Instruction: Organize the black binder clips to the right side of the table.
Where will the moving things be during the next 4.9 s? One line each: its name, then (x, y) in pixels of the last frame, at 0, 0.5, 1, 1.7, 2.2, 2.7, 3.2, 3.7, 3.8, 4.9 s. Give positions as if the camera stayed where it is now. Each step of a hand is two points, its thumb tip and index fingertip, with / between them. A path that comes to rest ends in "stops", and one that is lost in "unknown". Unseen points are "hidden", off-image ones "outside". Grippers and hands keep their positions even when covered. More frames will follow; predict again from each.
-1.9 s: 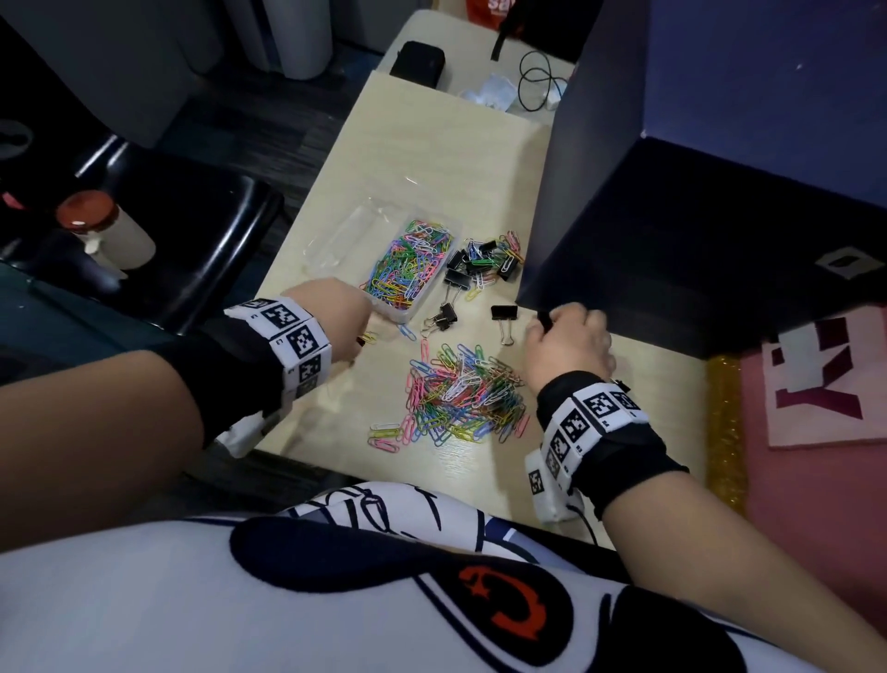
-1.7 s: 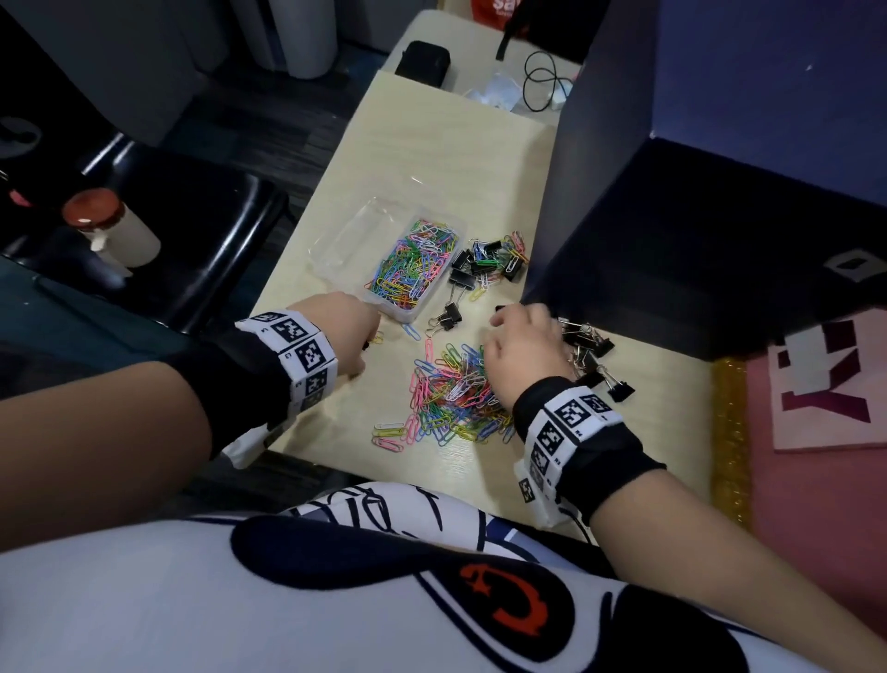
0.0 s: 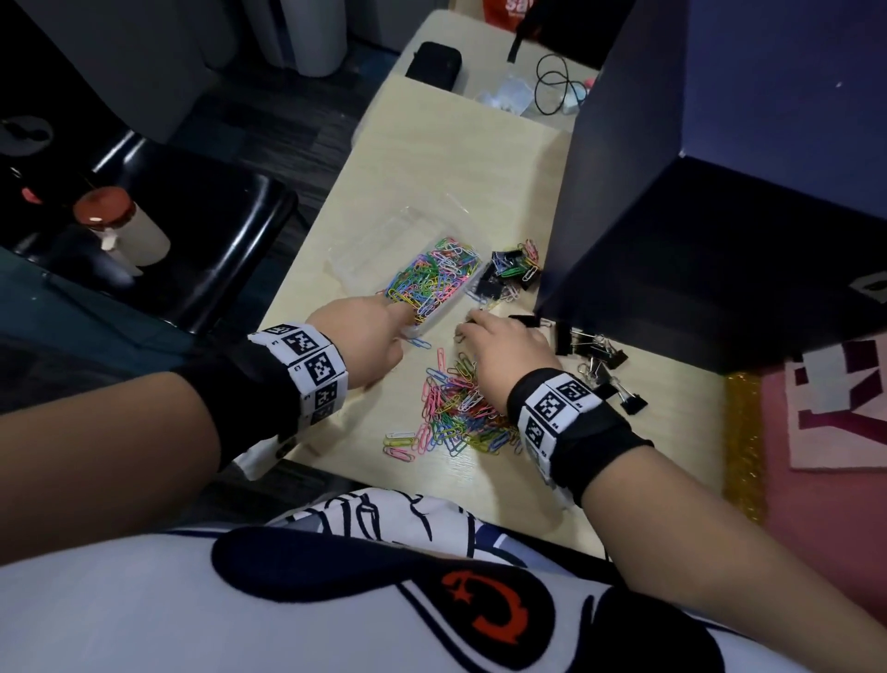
clear plastic paper clip box: (427, 273) (442, 280) (442, 280) (442, 280) (442, 280) (442, 280) (447, 285) (437, 294) stops
bunch of colored paper clips: (459, 408) (459, 408) (481, 414) (487, 401) (480, 389) (466, 385) stops
small black binder clip: (469, 331) (487, 333) stops
left hand: (396, 334)/(407, 316) (400, 362)/(423, 334) (440, 384)/(458, 368) (450, 417)/(460, 361) (454, 384)/(453, 369) (459, 289)/(448, 271) (428, 337)/(416, 334) (412, 344)/(407, 339) (411, 346)/(408, 334) (423, 388)/(425, 377)
right hand: (486, 355)/(459, 320) (456, 376)/(424, 342) (497, 372)/(485, 340) (478, 444)/(506, 362) (504, 397)/(493, 374) (510, 392)/(500, 371) (483, 344)/(492, 327) (465, 295)/(480, 260) (484, 296)/(491, 269) (497, 389)/(482, 369)

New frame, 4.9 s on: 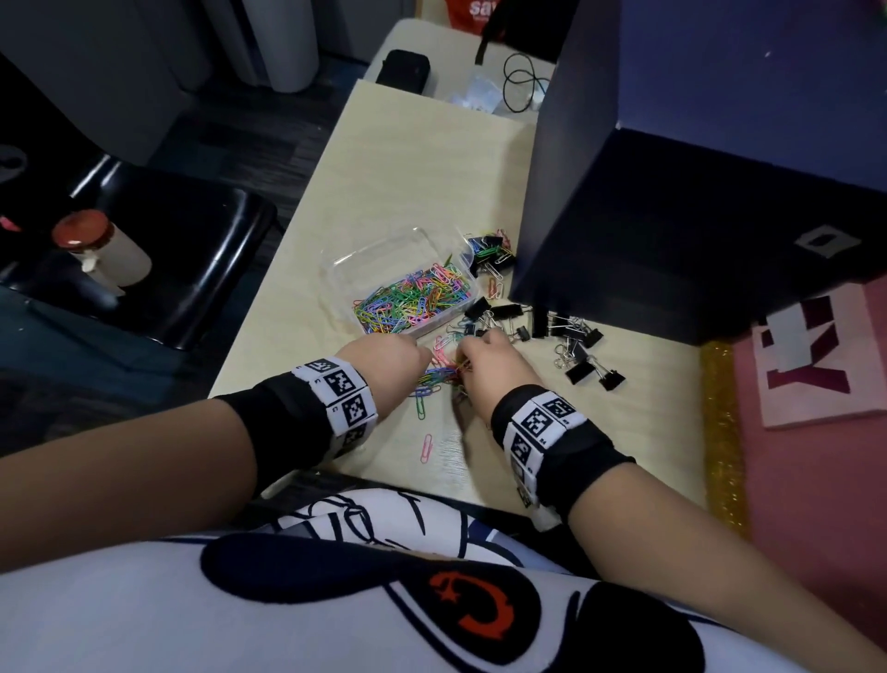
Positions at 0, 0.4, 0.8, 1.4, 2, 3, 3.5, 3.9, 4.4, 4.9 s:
bunch of colored paper clips: (441, 368) (433, 363) (433, 363) (433, 363) (433, 363) (452, 373) (441, 383) (432, 390) (441, 370) (416, 275)
left hand: (403, 378)/(406, 368) (415, 311)/(418, 297) (401, 300)/(416, 276) (401, 349)/(423, 301) (384, 328)/(406, 284) (419, 368)/(454, 335) (428, 377)/(441, 352) (410, 419)/(428, 361) (423, 360)/(429, 354) (403, 291)/(406, 267)
right hand: (476, 374)/(461, 356) (463, 311)/(463, 299) (455, 276)/(443, 264) (448, 299)/(427, 262) (501, 371)/(502, 354) (481, 367)/(462, 319) (477, 381)/(460, 356) (435, 425)/(462, 365) (474, 362)/(459, 352) (428, 273)/(439, 250)

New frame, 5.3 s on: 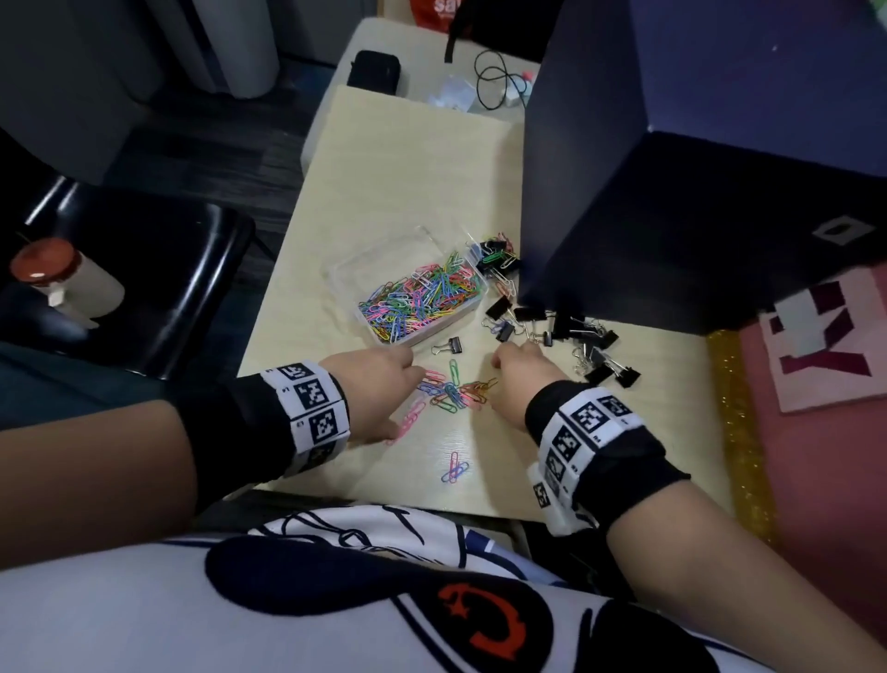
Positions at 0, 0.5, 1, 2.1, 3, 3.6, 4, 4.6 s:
bunch of colored paper clips: (449, 391) (444, 406) (434, 399) (450, 402) (450, 402) (450, 402) (461, 409) (459, 391)
left hand: (403, 425)/(411, 382) (416, 439)/(423, 379) (419, 390)/(413, 385) (394, 406)/(394, 382) (413, 346)/(406, 339) (433, 365)/(433, 360) (407, 393)/(419, 389) (400, 384)/(408, 383)
right hand: (503, 389)/(497, 362) (448, 456)/(475, 393) (457, 396)/(444, 382) (491, 384)/(489, 363) (448, 320)/(451, 323) (482, 381)/(458, 358) (463, 421)/(483, 375) (479, 379)/(471, 376)

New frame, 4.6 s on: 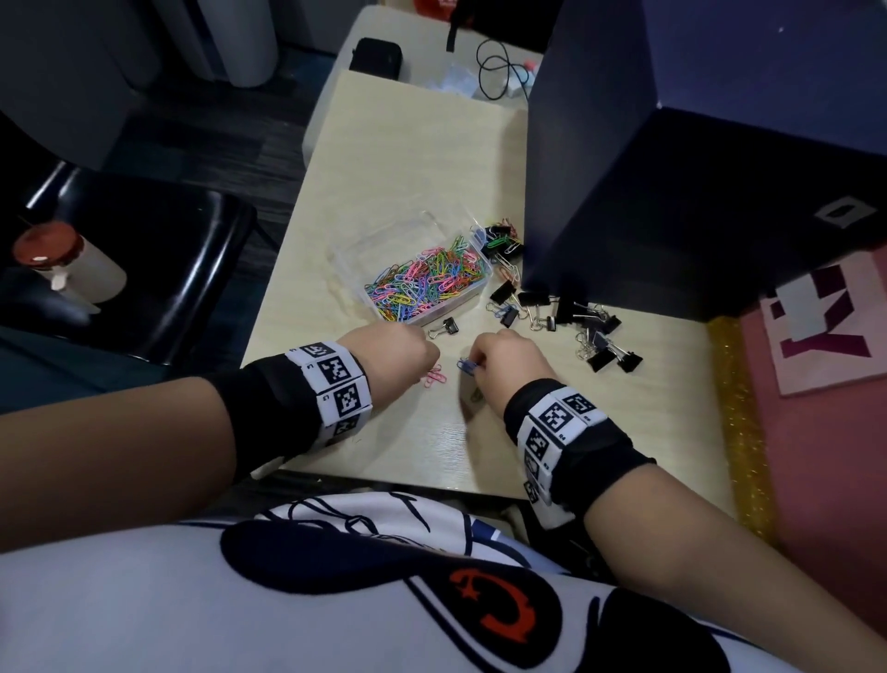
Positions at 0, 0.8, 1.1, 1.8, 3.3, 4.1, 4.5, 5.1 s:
bunch of colored paper clips: (466, 368) (467, 374) (465, 371) (446, 279) hidden hidden hidden hidden
black binder clip: (502, 293) (502, 293) (502, 293) (502, 293) (502, 293) (502, 293) (502, 293) (513, 312)
left hand: (405, 366)/(412, 364) (435, 376)/(435, 363) (425, 368)/(428, 365) (425, 282)/(433, 270) (404, 381)/(405, 375) (413, 316)/(408, 306) (394, 303)/(400, 303) (485, 340)/(511, 313)
right hand: (483, 362)/(475, 359) (481, 388)/(465, 356) (481, 372)/(474, 359) (464, 272)/(470, 252) (472, 377)/(480, 373) (517, 336)/(507, 314) (515, 338)/(524, 327) (530, 366)/(506, 343)

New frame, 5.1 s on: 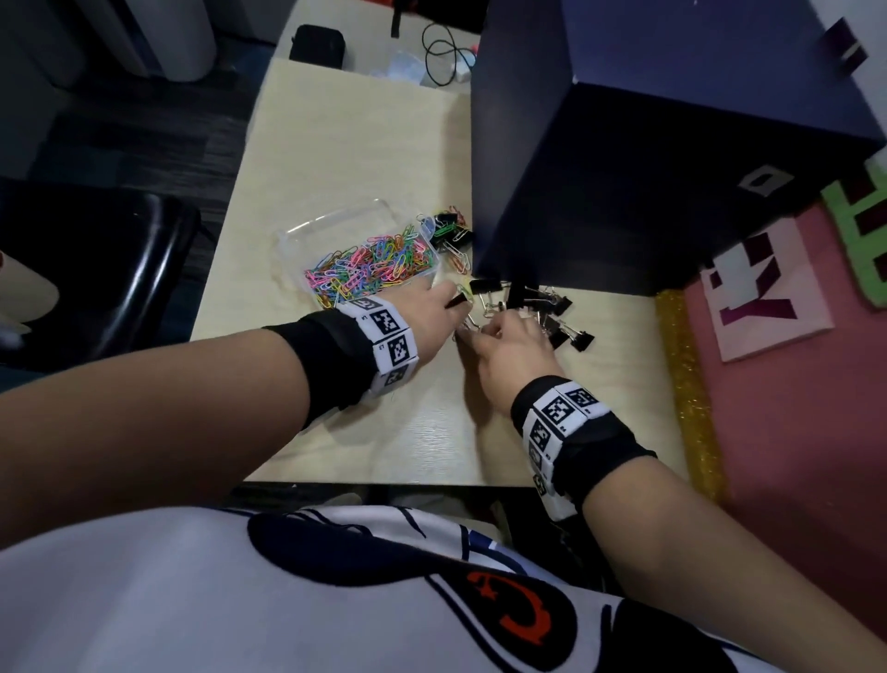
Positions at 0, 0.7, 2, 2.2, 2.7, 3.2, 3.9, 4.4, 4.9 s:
black binder clip: (456, 300) (418, 358) (404, 355) (399, 348) hidden hidden hidden hidden hidden
left hand: (437, 330)/(462, 301) (406, 352)/(417, 352) (409, 362)/(401, 337) (404, 355)/(398, 329) (447, 334)/(464, 292) (409, 349)/(423, 347) (407, 331)/(405, 322) (380, 296)/(376, 298) (372, 354)/(381, 350)
right hand: (483, 353)/(459, 332) (471, 318)/(456, 301) (469, 337)/(452, 298) (461, 340)/(438, 314) (517, 297)/(511, 300) (476, 350)/(479, 340) (453, 308)/(451, 305) (437, 351)/(456, 339) (449, 367)/(443, 369)

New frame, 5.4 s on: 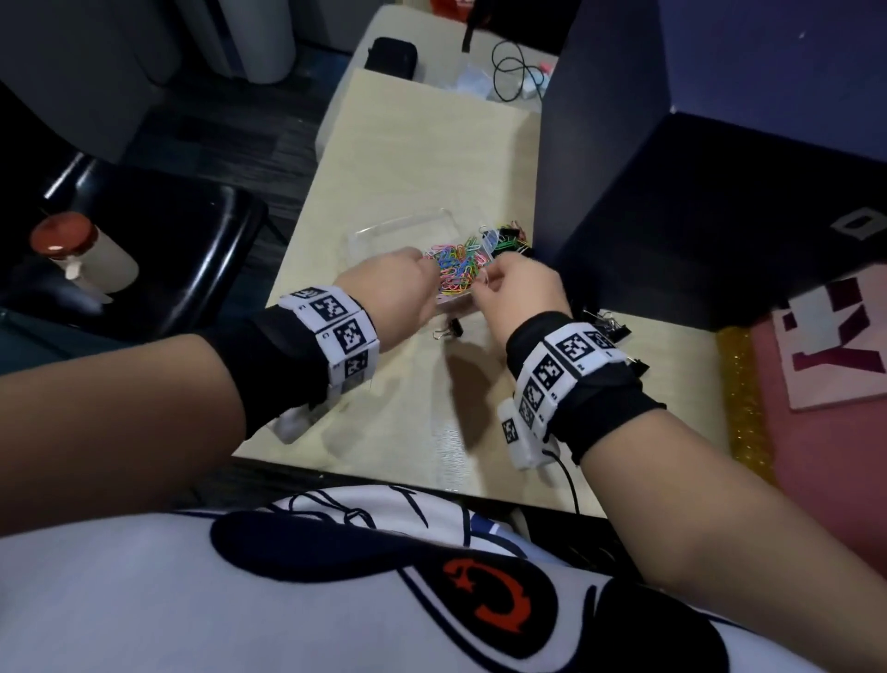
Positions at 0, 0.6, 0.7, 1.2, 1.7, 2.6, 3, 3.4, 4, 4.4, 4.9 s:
clear plastic paper clip box: (437, 264) (434, 263) (435, 264) (408, 266) (396, 262) (393, 253) (404, 245) stops
cluster of binder clips and paper clips: (509, 240) (509, 240) (509, 240) (509, 240) (495, 243) (474, 316) (471, 313) (475, 332) (481, 341) (490, 353) (490, 353)
left hand: (432, 290)/(425, 283) (406, 298)/(404, 301) (405, 297)/(406, 301) (375, 297)/(378, 297) (349, 297)/(360, 296) (345, 283)/(358, 280) (355, 276)/(370, 275) (441, 304)/(450, 286) (449, 336)/(460, 317) (445, 336)/(478, 309) (466, 330)/(487, 322)
right hand: (476, 279)/(478, 279) (511, 355)/(504, 332) (540, 361)/(543, 331) (506, 297)/(506, 270) (479, 280)/(478, 241) (471, 247)/(489, 227) (492, 304)/(494, 288) (512, 346)/(508, 334) (505, 326)/(504, 326) (575, 316)/(589, 305) (515, 322)/(508, 318)

